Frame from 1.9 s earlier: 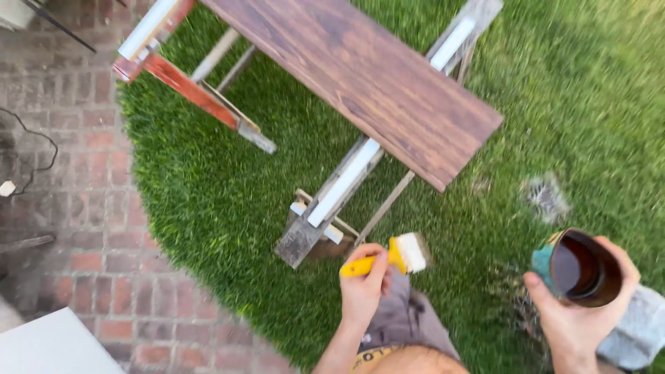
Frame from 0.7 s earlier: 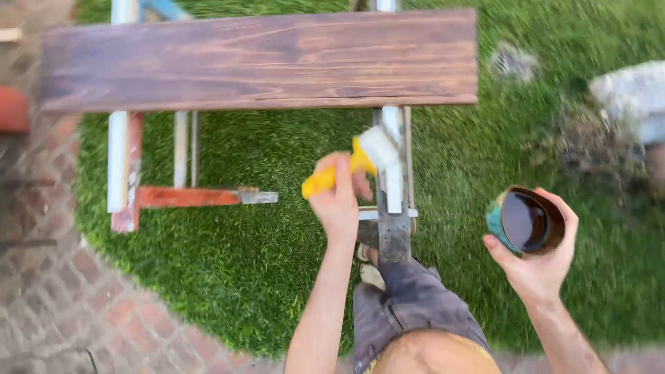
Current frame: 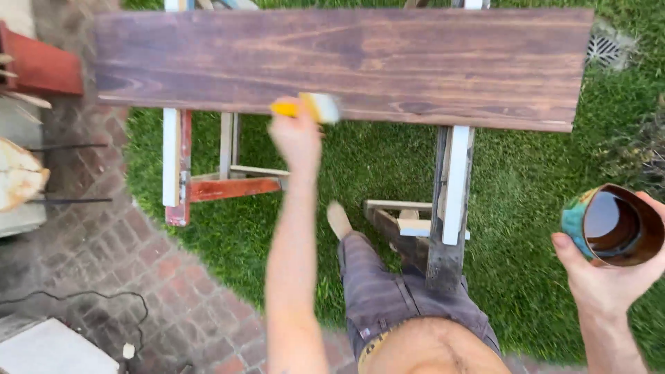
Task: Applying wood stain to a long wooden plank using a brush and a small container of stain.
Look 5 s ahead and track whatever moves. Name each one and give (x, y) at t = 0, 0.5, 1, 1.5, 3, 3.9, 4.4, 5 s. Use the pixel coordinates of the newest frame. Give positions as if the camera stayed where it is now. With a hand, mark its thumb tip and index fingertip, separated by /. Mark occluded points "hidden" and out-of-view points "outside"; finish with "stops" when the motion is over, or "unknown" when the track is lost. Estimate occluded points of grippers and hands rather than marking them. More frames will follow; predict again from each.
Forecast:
yellow-handled paintbrush: (308, 107) (420, 88) (137, 73) (397, 84) outside outside outside (68, 176)
small tin can of stain: (613, 225) (486, 199) (313, 142) (352, 180) outside outside (474, 24) (158, 128)
left hand: (307, 98)/(311, 107) (423, 94)/(419, 105) (146, 72)/(148, 73) (397, 86)/(409, 81) outside/(270, 5) outside outside (41, 219)/(72, 190)
right hand: (561, 234)/(640, 198) (456, 210)/(501, 187) (286, 152)/(338, 119) (321, 177)/(383, 167) outside outside (458, 34)/(474, 14) (155, 158)/(154, 101)

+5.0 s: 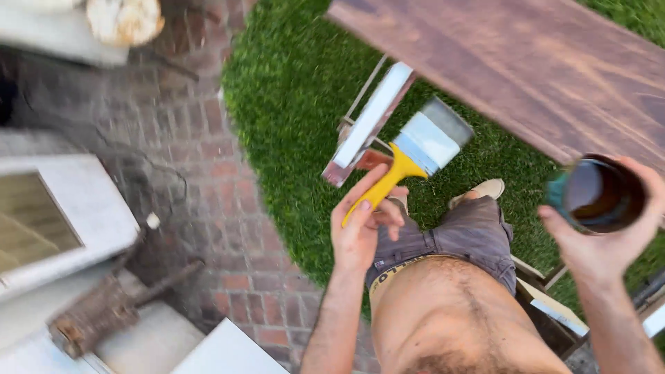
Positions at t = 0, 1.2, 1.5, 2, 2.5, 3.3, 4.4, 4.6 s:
yellow-handled paintbrush: (407, 163) outside outside (39, 305) outside outside outside outside
small tin can of stain: (597, 194) (127, 363) (51, 358) outside outside outside outside outside
left hand: (371, 204)/(382, 169) outside outside (17, 319)/(22, 314) outside outside outside outside
right hand: (542, 210)/(623, 164) (150, 363)/(123, 341) (71, 365)/(56, 335) (5, 266)/outside outside outside outside outside

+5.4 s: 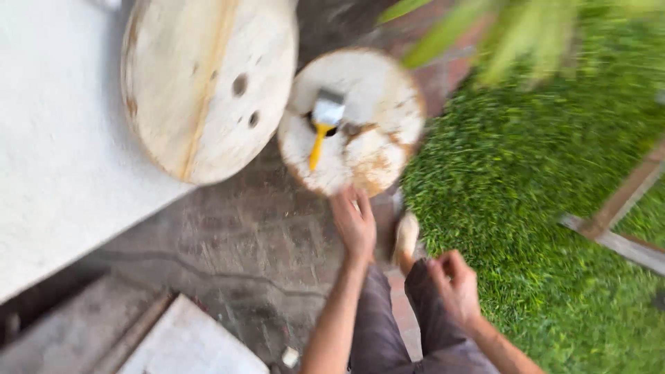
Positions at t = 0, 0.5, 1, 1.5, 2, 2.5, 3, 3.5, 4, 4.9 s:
left hand: (363, 195)/(356, 191) (664, 365)/(646, 362) outside outside outside outside outside outside outside outside

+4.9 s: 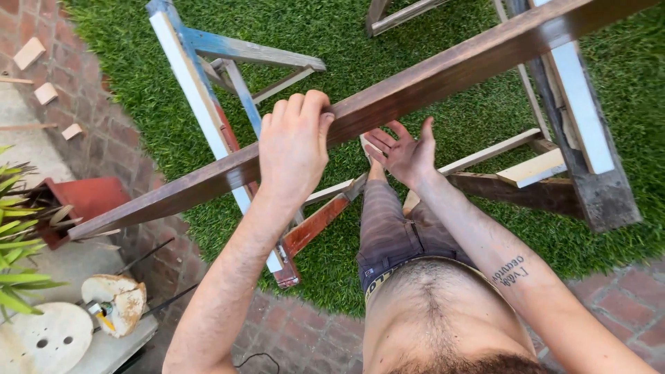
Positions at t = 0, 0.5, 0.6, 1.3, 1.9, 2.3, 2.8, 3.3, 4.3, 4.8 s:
long stained wooden plank: (369, 110) (370, 112) (369, 112) (356, 108) (365, 123) (374, 136) (397, 167) (406, 177) (426, 154) (415, 169)
left hand: (331, 118)/(325, 109) (339, 139)/(336, 126) (340, 140)/(336, 129) (340, 143)/(338, 137) (309, 147)/(305, 140) (286, 126)/(290, 135) (347, 80)/(338, 102) (363, 88)/(337, 103) (351, 106)/(359, 95) (350, 57)/(349, 91)
right hand: (436, 119)/(388, 121) (471, 129)/(421, 131) (485, 136)/(437, 139) (531, 201)/(493, 198) (471, 167)/(436, 171) (418, 146)/(398, 158) (403, 153)/(399, 178) (405, 125)/(416, 133) (389, 139)/(386, 166) (383, 136)/(380, 161)

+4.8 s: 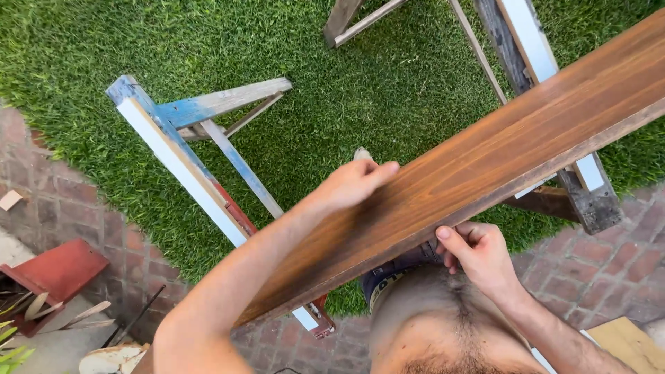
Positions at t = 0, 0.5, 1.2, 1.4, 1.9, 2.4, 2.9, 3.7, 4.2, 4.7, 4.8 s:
long stained wooden plank: (426, 199) (429, 194) (446, 190) (449, 178) (434, 161) (410, 127) (408, 110) (413, 115) (427, 124) (441, 132) (442, 131)
left hand: (399, 168)/(386, 180) (409, 159)/(387, 180) (415, 161)/(389, 176) (416, 156)/(389, 168) (397, 141)/(377, 151) (378, 116)/(356, 128) (378, 105)/(356, 120) (381, 106)/(358, 122) (381, 110)/(358, 120) (384, 118)/(359, 122) (386, 120)/(360, 123)
right hand: (439, 232)/(440, 254) (442, 232)/(443, 253) (441, 229)/(460, 256) (436, 225)/(456, 252) (404, 213)/(439, 234) (382, 181)/(400, 201) (380, 160)/(398, 181) (392, 161)/(407, 188) (398, 184)/(402, 214) (407, 201)/(404, 219) (410, 205)/(407, 219)

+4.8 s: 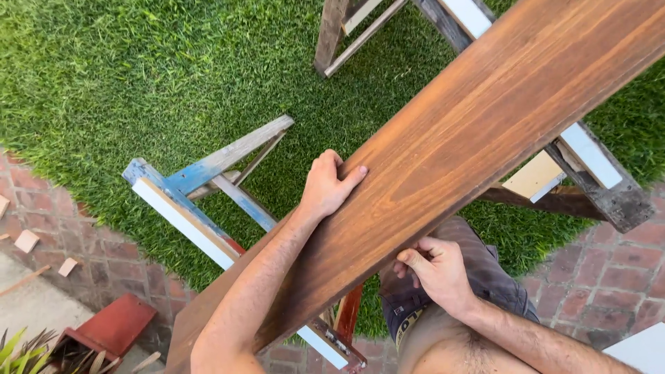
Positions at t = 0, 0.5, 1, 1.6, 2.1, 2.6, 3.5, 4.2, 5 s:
long stained wooden plank: (416, 175) (433, 183) (422, 187) (421, 192) (402, 227) (402, 227) hidden hidden hidden
left hand: (364, 168)/(342, 172) (374, 173)/(346, 174) (383, 185)/(349, 174) (389, 191)/(352, 181) (369, 361)/(353, 359) outside outside outside outside
right hand: (398, 250)/(399, 263) (422, 264)/(416, 268) (429, 251)/(423, 256) (429, 247)/(422, 248) (439, 276)/(430, 264) outside outside outside outside

